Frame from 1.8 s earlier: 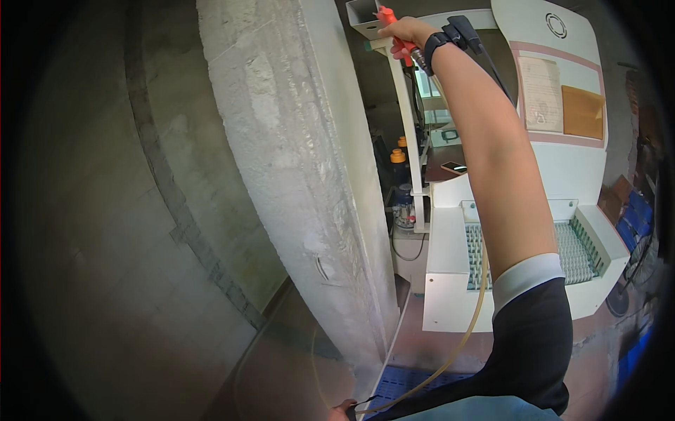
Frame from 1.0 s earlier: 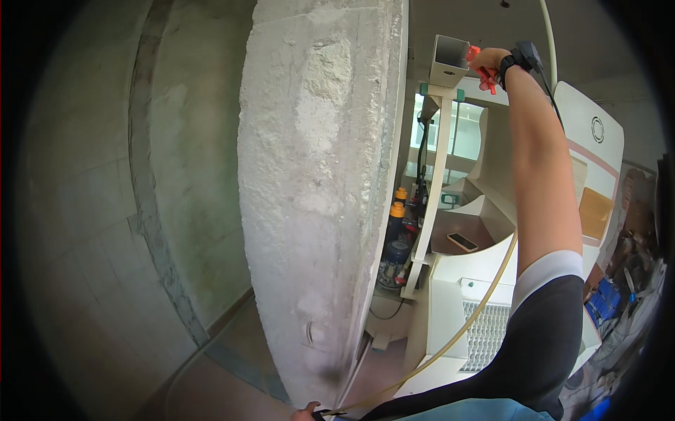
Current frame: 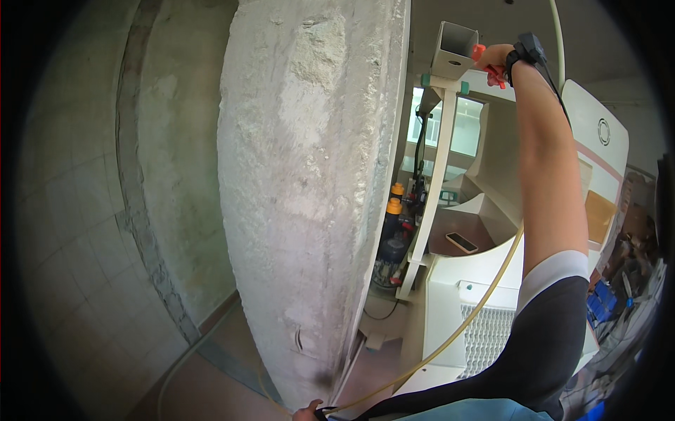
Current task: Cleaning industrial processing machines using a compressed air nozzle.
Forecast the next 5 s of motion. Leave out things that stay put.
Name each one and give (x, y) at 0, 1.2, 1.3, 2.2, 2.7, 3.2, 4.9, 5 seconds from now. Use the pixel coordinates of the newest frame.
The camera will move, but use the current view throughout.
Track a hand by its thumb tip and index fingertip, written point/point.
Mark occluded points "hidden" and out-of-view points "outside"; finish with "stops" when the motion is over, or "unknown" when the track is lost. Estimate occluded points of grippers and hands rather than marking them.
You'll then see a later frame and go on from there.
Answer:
red compressed air gun: (485, 59) (469, 55) (489, 63) (525, 148) (501, 238) (460, 249) (407, 295) (404, 297)
yellow air hose: (466, 324) (464, 325) (476, 326) (489, 348) (482, 367) (479, 361) outside outside
left hand: (332, 420)/(327, 405) (320, 414)/(317, 406) (330, 414)/(326, 402) outside/(315, 413) outside outside/(301, 418) outside outside
right hand: (481, 69)/(484, 69) (463, 63)/(473, 72) (483, 71)/(493, 80) (520, 143)/(521, 156) (496, 235)/(496, 241) (455, 249)/(454, 260) (406, 294)/(409, 296) (405, 296)/(411, 297)

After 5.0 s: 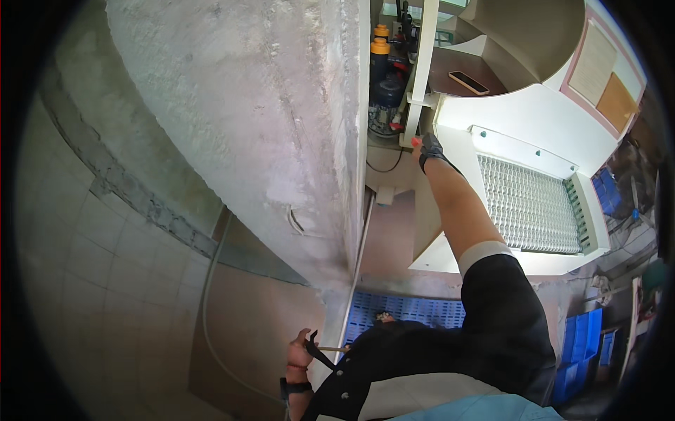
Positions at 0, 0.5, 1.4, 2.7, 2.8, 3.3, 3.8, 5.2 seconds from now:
red compressed air gun: (417, 143) (419, 177) (433, 286) (383, 313) (377, 311) (324, 293) (276, 274) (378, 102)
yellow air hose: (331, 349) (326, 353) (335, 348) (324, 301) (321, 301) (258, 273) (238, 230) (265, 109)
left hand: (319, 347)/(311, 333) (311, 347)/(305, 333) (311, 346)/(309, 334) (251, 321)/(249, 310) (247, 321)/(245, 310) (196, 269)/(196, 261) (192, 197)/(197, 193) (271, 88)/(275, 84)
right hand: (418, 143)/(425, 144) (408, 187)/(417, 196) (425, 297)/(435, 298) (376, 318)/(382, 321) (371, 317)/(378, 319) (289, 292)/(294, 297) (264, 275)/(273, 283) (378, 100)/(374, 106)

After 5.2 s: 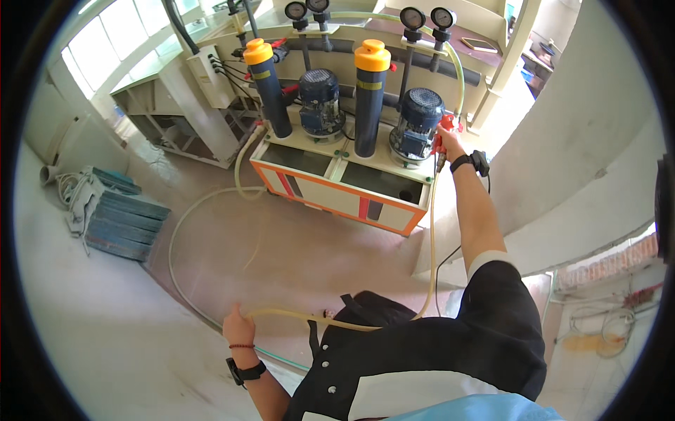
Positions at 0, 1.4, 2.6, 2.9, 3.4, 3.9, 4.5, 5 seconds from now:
red compressed air gun: (446, 128) (460, 56) (321, 101) (335, 107) (413, 177) (336, 132) (308, 161) (413, 215)
yellow air hose: (364, 327) (329, 221) (315, 226) (317, 236) (326, 256) (232, 225) (232, 244) (245, 239)
left hand: (249, 319)/(240, 308) (221, 230)/(218, 219) (196, 235)/(197, 226) (200, 225)/(200, 216) (207, 222)/(206, 214) (215, 223)/(216, 212) (212, 240)/(211, 230) (216, 232)/(216, 223)
right hand: (438, 127)/(438, 137) (454, 53)/(454, 65) (315, 108)/(320, 120) (325, 115)/(330, 126) (402, 174)/(400, 183) (328, 143)/(337, 149) (299, 171)/(307, 177) (403, 212)/(400, 219)

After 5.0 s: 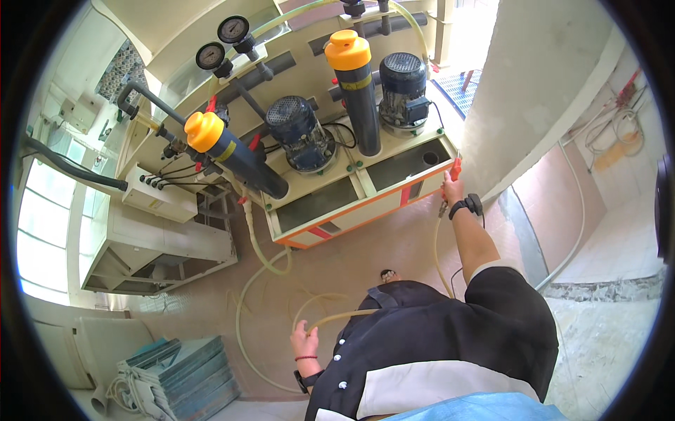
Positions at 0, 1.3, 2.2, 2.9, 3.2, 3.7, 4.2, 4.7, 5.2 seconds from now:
red compressed air gun: (455, 171) (202, 179) (101, 241) (91, 219) (86, 251) (68, 255) (74, 266) (75, 276) (78, 276)
yellow air hose: (348, 314) (314, 308) (176, 333) (141, 302) (136, 308) (118, 298) (111, 293) (108, 306) (105, 307)
left hand: (316, 332)/(306, 325) (269, 387)/(266, 386) outside (190, 372)/(192, 375) (179, 363)/(180, 364) (152, 332)/(154, 333) (111, 303)/(114, 307) (114, 318)/(117, 322) (115, 321)/(117, 323)
right hand: (445, 174)/(446, 182) (198, 187)/(207, 191) (100, 248)/(109, 245) (87, 221)/(91, 220) (83, 256)/(88, 249) (65, 260)/(68, 254) (74, 270)/(76, 264) (77, 279)/(77, 273) (79, 277)/(78, 273)

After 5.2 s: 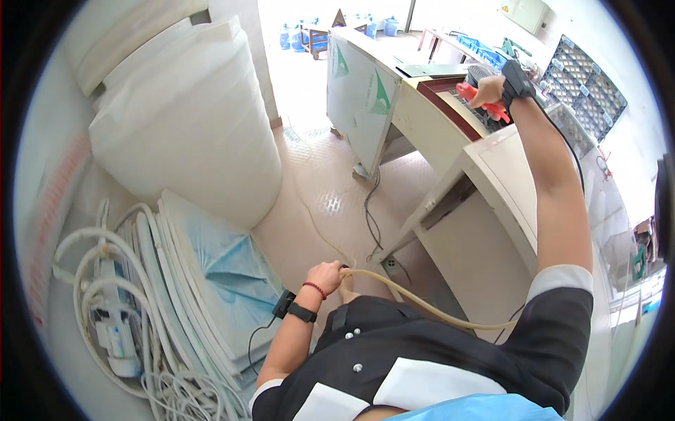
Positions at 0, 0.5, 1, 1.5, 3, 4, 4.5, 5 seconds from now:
red compressed air gun: (475, 97) (448, 58) (395, 51) (421, 53) (325, 69) (283, 31) (264, 13) (276, 21)
yellow air hose: (438, 313) (387, 203) (334, 175) (307, 155) (305, 133) (287, 82) (272, 62) (276, 64)
left hand: (350, 272)/(341, 272) (311, 194)/(301, 198) (286, 177)/(285, 179) (286, 185)/(284, 188) (279, 179)/(278, 182) (295, 130)/(293, 135) (291, 110)/(288, 113) (279, 103)/(277, 106)
right hand: (477, 108)/(492, 110) (450, 68)/(461, 69) (403, 61)/(406, 64) (418, 63)/(430, 70) (316, 83)/(322, 81) (279, 40)/(278, 36) (274, 16)/(260, 22) (283, 34)/(275, 40)

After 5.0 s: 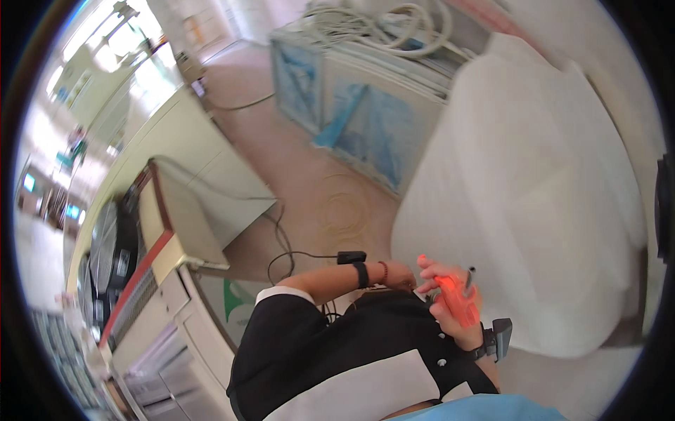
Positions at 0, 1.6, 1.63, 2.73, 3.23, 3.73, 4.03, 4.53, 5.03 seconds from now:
red compressed air gun: (456, 298) (129, 185) (130, 188) (145, 210) (145, 210) (145, 210) (145, 210) hidden hidden
yellow air hose: (424, 299) (199, 231) (198, 230) (182, 301) (182, 301) hidden hidden hidden hidden
left hand: (404, 283)/(405, 281) outside outside outside outside outside outside outside outside
right hand: (418, 299)/(423, 259) (132, 199)/(139, 180) (135, 202)/(141, 182) (214, 351)/(203, 338) outside/(216, 420) outside outside outside unknown

